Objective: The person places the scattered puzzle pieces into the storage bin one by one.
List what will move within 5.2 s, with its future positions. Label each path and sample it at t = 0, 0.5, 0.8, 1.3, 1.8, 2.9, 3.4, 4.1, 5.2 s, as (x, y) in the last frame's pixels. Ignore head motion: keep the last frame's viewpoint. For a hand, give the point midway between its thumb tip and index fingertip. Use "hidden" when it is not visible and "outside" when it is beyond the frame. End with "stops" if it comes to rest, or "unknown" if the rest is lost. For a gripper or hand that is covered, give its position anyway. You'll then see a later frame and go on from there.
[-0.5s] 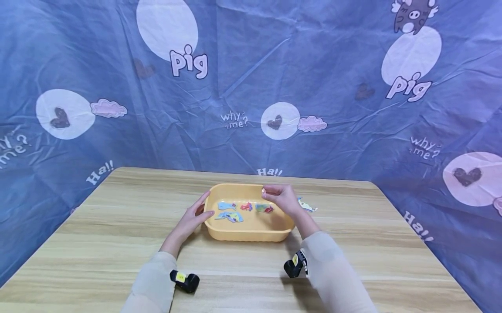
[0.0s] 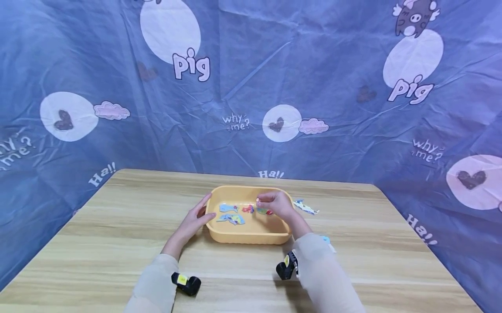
tiny pink and white puzzle piece: (258, 202) (256, 208) (254, 212) (252, 215) (251, 218) stops
right hand: (261, 203) (259, 210) (257, 213) (255, 216) (254, 219) (252, 220) (252, 217) (259, 201) (311, 210)

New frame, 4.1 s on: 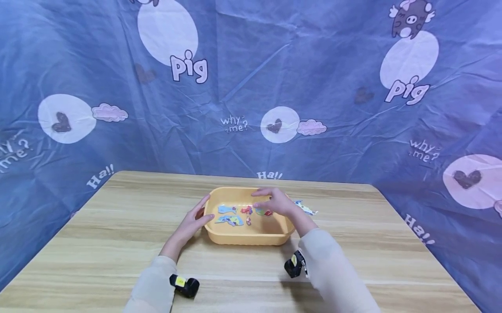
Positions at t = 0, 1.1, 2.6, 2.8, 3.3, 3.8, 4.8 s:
right hand: (257, 202) (309, 211) (332, 247) (332, 250) (333, 253) (338, 251) (340, 246)

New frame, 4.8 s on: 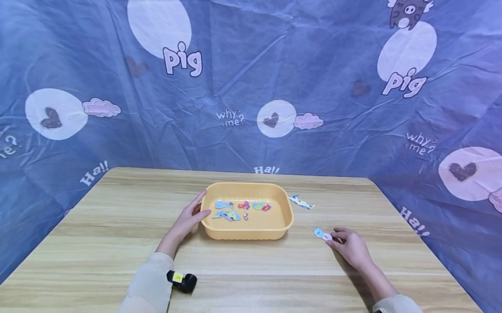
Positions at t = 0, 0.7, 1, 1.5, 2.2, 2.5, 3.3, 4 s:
light blue jellyfish puzzle piece: (323, 235) (324, 234) (323, 231) (319, 218) (304, 197) (292, 192) (264, 195) (257, 203)
right hand: (336, 240) (337, 239) (337, 235) (332, 221) (316, 202) (304, 197) (275, 199) (269, 206)

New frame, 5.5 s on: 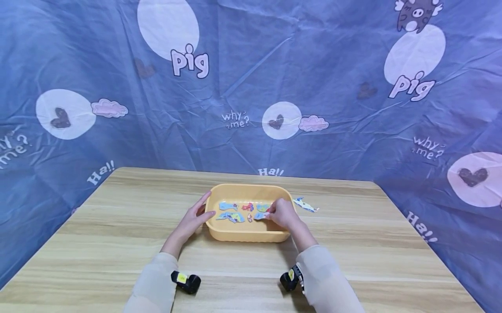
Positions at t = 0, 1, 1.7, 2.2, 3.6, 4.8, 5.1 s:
right hand: (272, 218) (273, 216) (276, 198) (287, 190) (316, 202) (314, 208) (314, 208)

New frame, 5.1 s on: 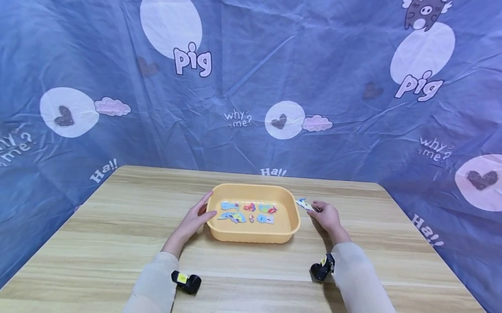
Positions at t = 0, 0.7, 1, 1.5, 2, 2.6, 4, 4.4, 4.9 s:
blue and white shark puzzle piece: (305, 205) (305, 206) (305, 204) (307, 196) (303, 187) (286, 183) (247, 196) (242, 201) (236, 210)
right hand: (317, 209) (316, 210) (317, 208) (317, 203) (316, 193) (298, 188) (259, 201) (253, 206) (248, 214)

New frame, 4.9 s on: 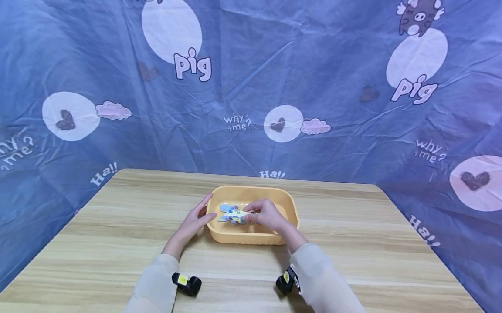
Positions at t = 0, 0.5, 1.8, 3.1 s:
blue and white shark puzzle piece: (238, 214) (233, 219) (230, 228) (229, 230)
right hand: (249, 217) (243, 222) (239, 230) (239, 225)

